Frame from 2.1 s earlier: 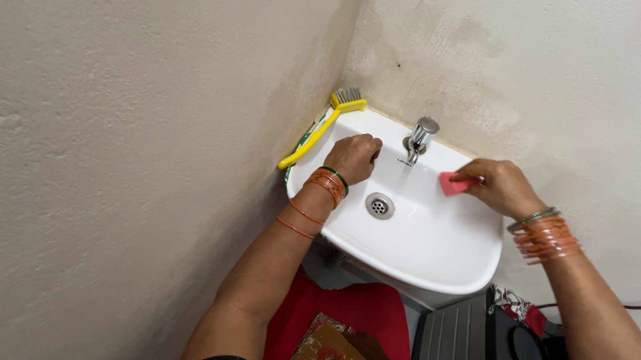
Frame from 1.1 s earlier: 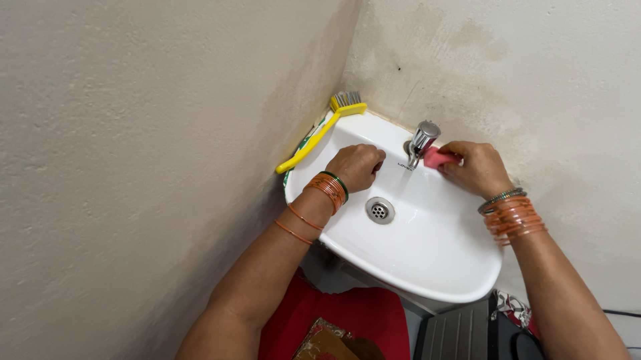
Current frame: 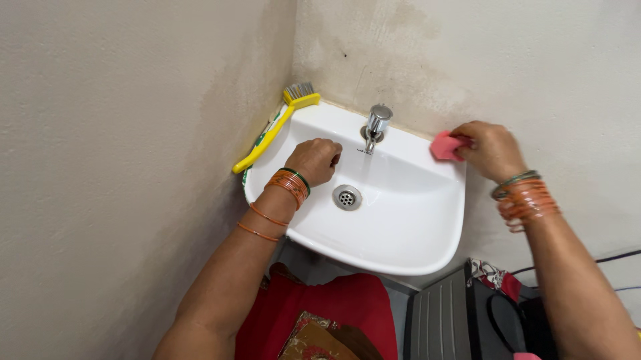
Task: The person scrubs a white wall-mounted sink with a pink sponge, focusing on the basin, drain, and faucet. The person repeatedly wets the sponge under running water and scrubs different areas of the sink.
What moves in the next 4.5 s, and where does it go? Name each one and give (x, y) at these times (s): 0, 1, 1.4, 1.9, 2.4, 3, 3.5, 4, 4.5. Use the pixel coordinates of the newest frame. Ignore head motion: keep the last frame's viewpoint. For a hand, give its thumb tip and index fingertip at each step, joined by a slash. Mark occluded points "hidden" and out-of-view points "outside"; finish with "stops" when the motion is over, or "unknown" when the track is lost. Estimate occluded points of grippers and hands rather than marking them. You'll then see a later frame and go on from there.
pink sponge: (447, 147) (457, 223) (424, 254) (348, 239) (407, 113) (401, 105) (362, 120) (375, 104) (384, 104)
left hand: (329, 163)/(332, 163) (331, 166)/(335, 166) (332, 166)/(335, 166) (330, 165)/(335, 167) (327, 169)/(333, 171) (329, 171)/(334, 172) (328, 168)/(334, 168) (338, 145)/(340, 138) (376, 103)/(376, 91)
right hand: (456, 149)/(452, 136) (461, 229)/(462, 221) (426, 251)/(435, 251) (348, 238)/(346, 237) (413, 112)/(413, 95) (403, 108)/(404, 95) (362, 118)/(359, 119) (387, 104)/(376, 93) (394, 113)/(388, 96)

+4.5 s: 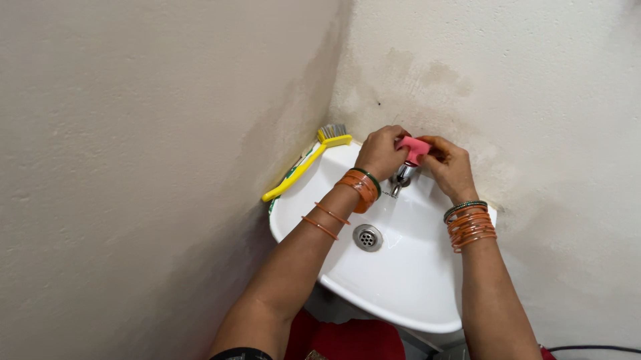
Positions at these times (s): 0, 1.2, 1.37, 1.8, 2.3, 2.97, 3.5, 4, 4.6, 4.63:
pink sponge: (414, 149) (389, 156) (391, 162) (403, 165) (421, 168) (426, 162) (412, 147) (391, 149) (388, 178) (388, 178)
left hand: (406, 148)/(407, 137) (398, 168)/(384, 161) (398, 174)/(380, 164) (407, 179)/(389, 169) (409, 183)/(404, 180) (392, 161)/(389, 159) (378, 158)/(382, 146) (379, 155)/(385, 132) (382, 157)/(387, 141) (383, 155)/(387, 140)
right hand: (424, 158)/(419, 141) (398, 155)/(390, 143) (398, 162)/(390, 153) (408, 162)/(401, 156) (424, 173)/(428, 158) (435, 163)/(441, 154) (417, 149)/(414, 144) (397, 149)/(397, 134) (394, 168)/(391, 166) (396, 167)/(391, 165)

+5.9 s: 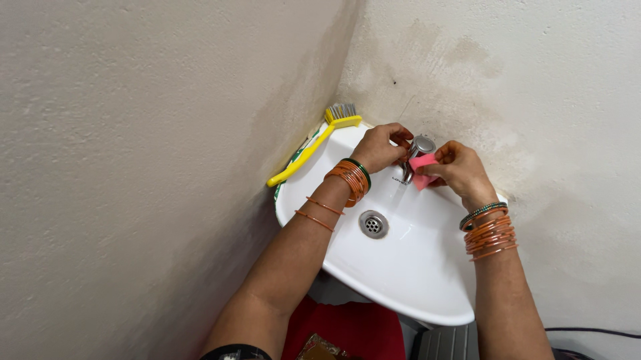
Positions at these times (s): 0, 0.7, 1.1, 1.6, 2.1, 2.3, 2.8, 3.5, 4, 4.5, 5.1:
pink sponge: (424, 170) (419, 174) (399, 158) (394, 165) (394, 176) (424, 160) (433, 165) (444, 160) (424, 175) (433, 166) (441, 162)
left hand: (405, 150)/(409, 138) (401, 150)/(408, 140) (394, 117)/(400, 118) (407, 108)/(409, 124) (406, 108)/(413, 129) (405, 109)/(413, 131) (410, 115)/(412, 135) (413, 120)/(412, 137) (414, 122)/(412, 140) (416, 125)/(412, 144) (419, 143)/(408, 133)
right hand: (424, 167)/(432, 160) (423, 168)/(428, 162) (409, 160)/(403, 148) (398, 164)/(397, 165) (399, 175)/(399, 172) (431, 158)/(425, 149) (427, 176)/(435, 159) (437, 166)/(439, 156) (423, 176)/(424, 172) (431, 175)/(437, 164) (436, 168)/(441, 158)

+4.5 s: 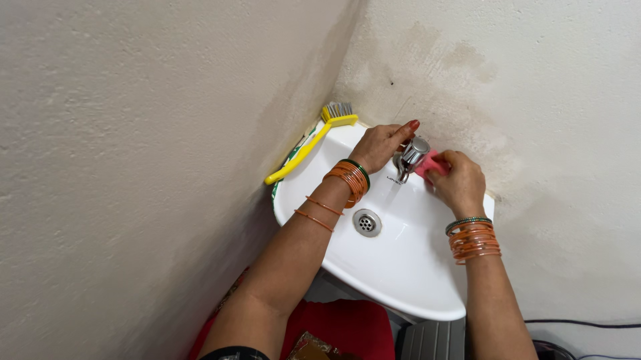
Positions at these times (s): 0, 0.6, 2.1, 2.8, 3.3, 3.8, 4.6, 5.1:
pink sponge: (431, 165) (439, 162) (426, 170) (433, 169) (436, 167) (441, 175) (446, 175) (448, 172)
left hand: (416, 124)/(411, 143) (418, 142)/(407, 132) (419, 150)/(411, 135) stops
right hand: (428, 174)/(435, 163) (433, 167)/(438, 158) (420, 175)/(426, 166) (431, 175)/(434, 164) (435, 171)/(438, 163) (437, 177)/(448, 173) (442, 174)/(454, 171) (443, 169)/(454, 168)

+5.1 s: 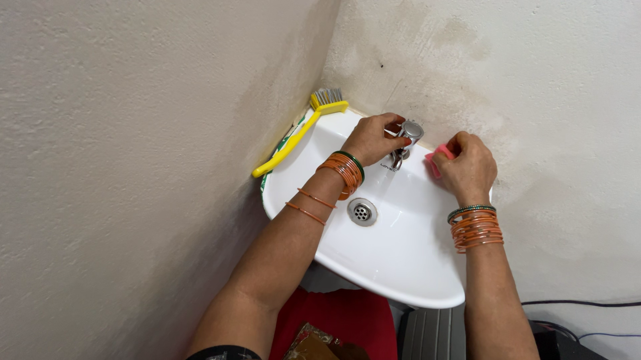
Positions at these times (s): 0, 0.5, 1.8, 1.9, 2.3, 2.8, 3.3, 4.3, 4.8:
pink sponge: (439, 159) (443, 165) (426, 163) (429, 147) (420, 160) (422, 163) (440, 156) (476, 189) (478, 187)
left hand: (407, 142)/(403, 122) (407, 143)/(402, 122) (414, 164)/(425, 150) (414, 160)/(427, 139) (414, 161)/(423, 146) (416, 170)/(430, 151) (424, 182)/(441, 148) (475, 196)/(478, 180) (469, 195)/(484, 174)
right hand: (433, 156)/(445, 154) (436, 166)/(451, 164) (426, 158)/(430, 149) (428, 153)/(434, 141) (414, 160)/(421, 151) (422, 163)/(426, 153) (439, 161)/(445, 154) (462, 191)/(466, 180) (482, 195)/(483, 174)

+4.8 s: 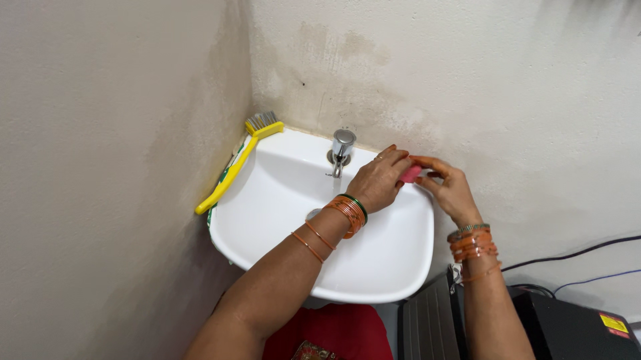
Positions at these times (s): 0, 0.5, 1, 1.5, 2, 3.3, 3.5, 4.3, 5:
pink sponge: (410, 173) (417, 171) (423, 172) (433, 175) (433, 183) (426, 187) (427, 195) (422, 178) (420, 182)
left hand: (402, 182)/(411, 160) (403, 173)/(414, 163) (415, 176)/(421, 165) (425, 179)/(434, 167) (427, 189)/(432, 180) (419, 189)/(432, 183) (426, 198)/(430, 191) (414, 174)/(418, 172) (415, 181)/(420, 176)
right hand: (415, 180)/(412, 160) (423, 187)/(429, 164) (431, 192)/(433, 174) (435, 192)/(438, 174) (435, 189)/(438, 174) (438, 197)/(442, 183) (437, 195)/(440, 183) stops

